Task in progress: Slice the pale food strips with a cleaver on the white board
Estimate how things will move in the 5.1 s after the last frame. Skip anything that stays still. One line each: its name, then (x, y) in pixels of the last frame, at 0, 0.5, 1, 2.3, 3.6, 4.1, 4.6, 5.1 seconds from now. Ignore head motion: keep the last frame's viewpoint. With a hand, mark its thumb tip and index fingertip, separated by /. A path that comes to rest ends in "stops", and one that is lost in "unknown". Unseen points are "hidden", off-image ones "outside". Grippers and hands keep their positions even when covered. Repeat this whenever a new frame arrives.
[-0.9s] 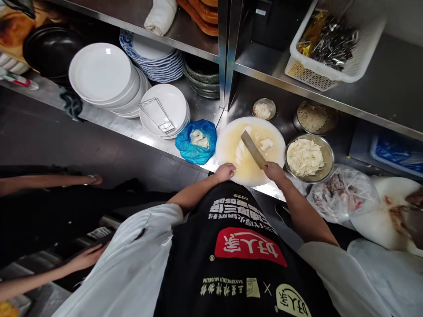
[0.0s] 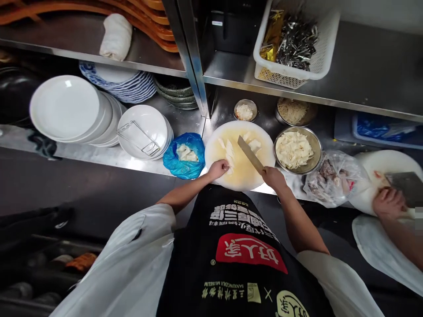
steel cleaver: (251, 155) (252, 176) (251, 176) (297, 166) (244, 170) (252, 170) (252, 171) (256, 171)
small pale food chunk: (254, 145) (254, 145) (254, 145) (254, 145) (231, 162) (236, 163) stops
left hand: (227, 165)/(228, 164) (248, 137)/(250, 132) (228, 137)/(232, 135) (282, 140)/(279, 138) (229, 166)/(233, 166) (229, 167)/(234, 166) (229, 167)/(234, 167) (233, 162)/(235, 156)
right hand: (262, 171)/(262, 174) (256, 196)/(256, 200) (252, 193)/(255, 200) (293, 172)/(297, 176) (251, 189)/(251, 196) (258, 188)/(258, 195) stops

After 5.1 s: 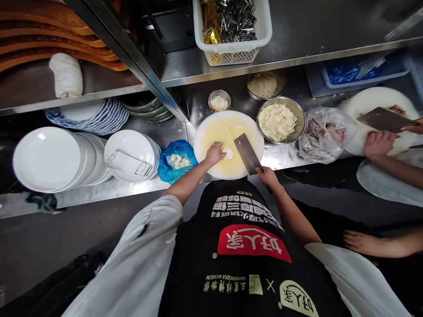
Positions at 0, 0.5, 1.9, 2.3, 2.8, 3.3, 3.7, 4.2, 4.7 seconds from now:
steel cleaver: (248, 154) (248, 154) (248, 152) (243, 152) (248, 149) (247, 152) (245, 154) (239, 162) (241, 169)
left hand: (224, 154)/(224, 148) (225, 153)/(226, 150) (225, 158)/(229, 156) (224, 159)/(229, 156) (225, 158)/(227, 157) (228, 153)/(228, 148) (223, 154)/(221, 155) (221, 159)/(224, 159) (219, 160)/(223, 161)
right hand: (257, 168)/(258, 174) (256, 169)/(257, 174) (258, 166)/(260, 172) (257, 165)/(260, 170) (259, 163)/(261, 167) (258, 168)/(259, 170) (256, 171)/(258, 173) (250, 182)/(251, 182) (252, 187)/(254, 189)

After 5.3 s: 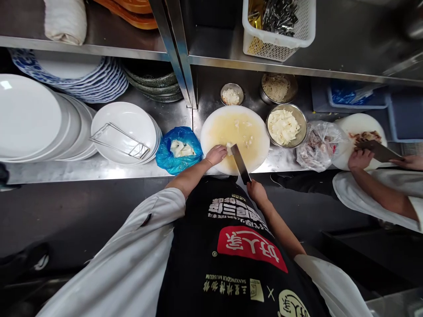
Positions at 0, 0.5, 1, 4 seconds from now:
steel cleaver: (240, 164) (242, 168) (245, 156) (265, 146)
left hand: (225, 153)/(227, 155) (224, 154)/(227, 155) (224, 154)/(227, 154) (185, 147)/(173, 139)
right hand: (251, 184)/(251, 186) (252, 186)/(253, 189) (253, 177)/(254, 179) (274, 170)/(268, 158)

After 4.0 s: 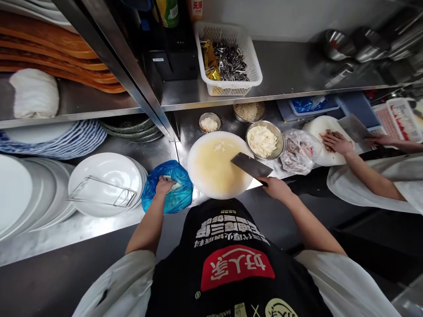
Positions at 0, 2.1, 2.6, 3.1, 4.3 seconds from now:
steel cleaver: (251, 166) (248, 159) (261, 166) hidden (239, 162)
long pale food strip: (172, 183) (195, 167) (214, 163) (227, 160) (218, 167)
left hand: (176, 182)/(163, 176) (196, 176)/(202, 168) unknown
right hand: (266, 187)/(257, 176) (256, 184)/(252, 172) (269, 189)/(264, 178) unknown

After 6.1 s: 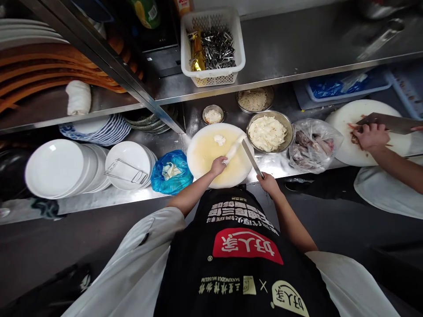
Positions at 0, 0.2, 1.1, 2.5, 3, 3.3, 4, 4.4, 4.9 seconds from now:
steel cleaver: (251, 158) (251, 159) (234, 168) (247, 148) (247, 152) (251, 161) (247, 159) stops
long pale food strip: (233, 150) (230, 154) (233, 151) (226, 160) (225, 159) (225, 161) (215, 154) (203, 144) hidden
left hand: (225, 166)/(228, 160) (220, 168)/(223, 165) (219, 173)/(221, 173) (211, 177)/(215, 178) (210, 177)/(213, 179) (211, 176)/(214, 177) (207, 148)/(207, 147) (197, 143)/(201, 143) (217, 154)/(218, 149)
right hand: (258, 176)/(258, 178) (260, 176)/(260, 177) (247, 177)/(250, 183) (260, 159)/(263, 164) (257, 163)/(260, 169) (262, 173)/(265, 180) (257, 173)/(259, 179) (254, 175)/(255, 178) (252, 176)/(255, 178)

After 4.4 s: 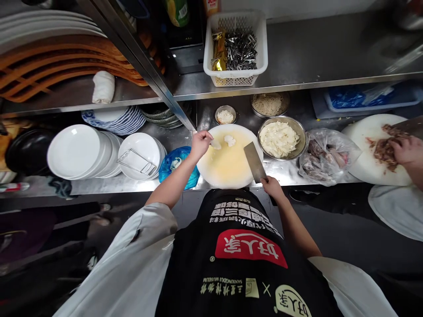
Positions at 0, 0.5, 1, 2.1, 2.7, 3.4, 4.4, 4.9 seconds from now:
steel cleaver: (255, 162) (252, 163) (257, 164) (252, 170) (257, 170) (255, 172) (249, 175) (256, 174)
long pale food strip: (214, 143) hidden hidden (208, 154) stops
small pale food chunk: (230, 141) (230, 141) hidden (237, 161) stops
left hand: (209, 140)/(212, 141) (226, 154)/(228, 149) unknown
right hand: (261, 179)/(262, 183) (259, 180)/(261, 182) (259, 182)/(261, 183) (261, 186)/(263, 191) (263, 188)/(265, 193) (261, 189)/(263, 195) stops

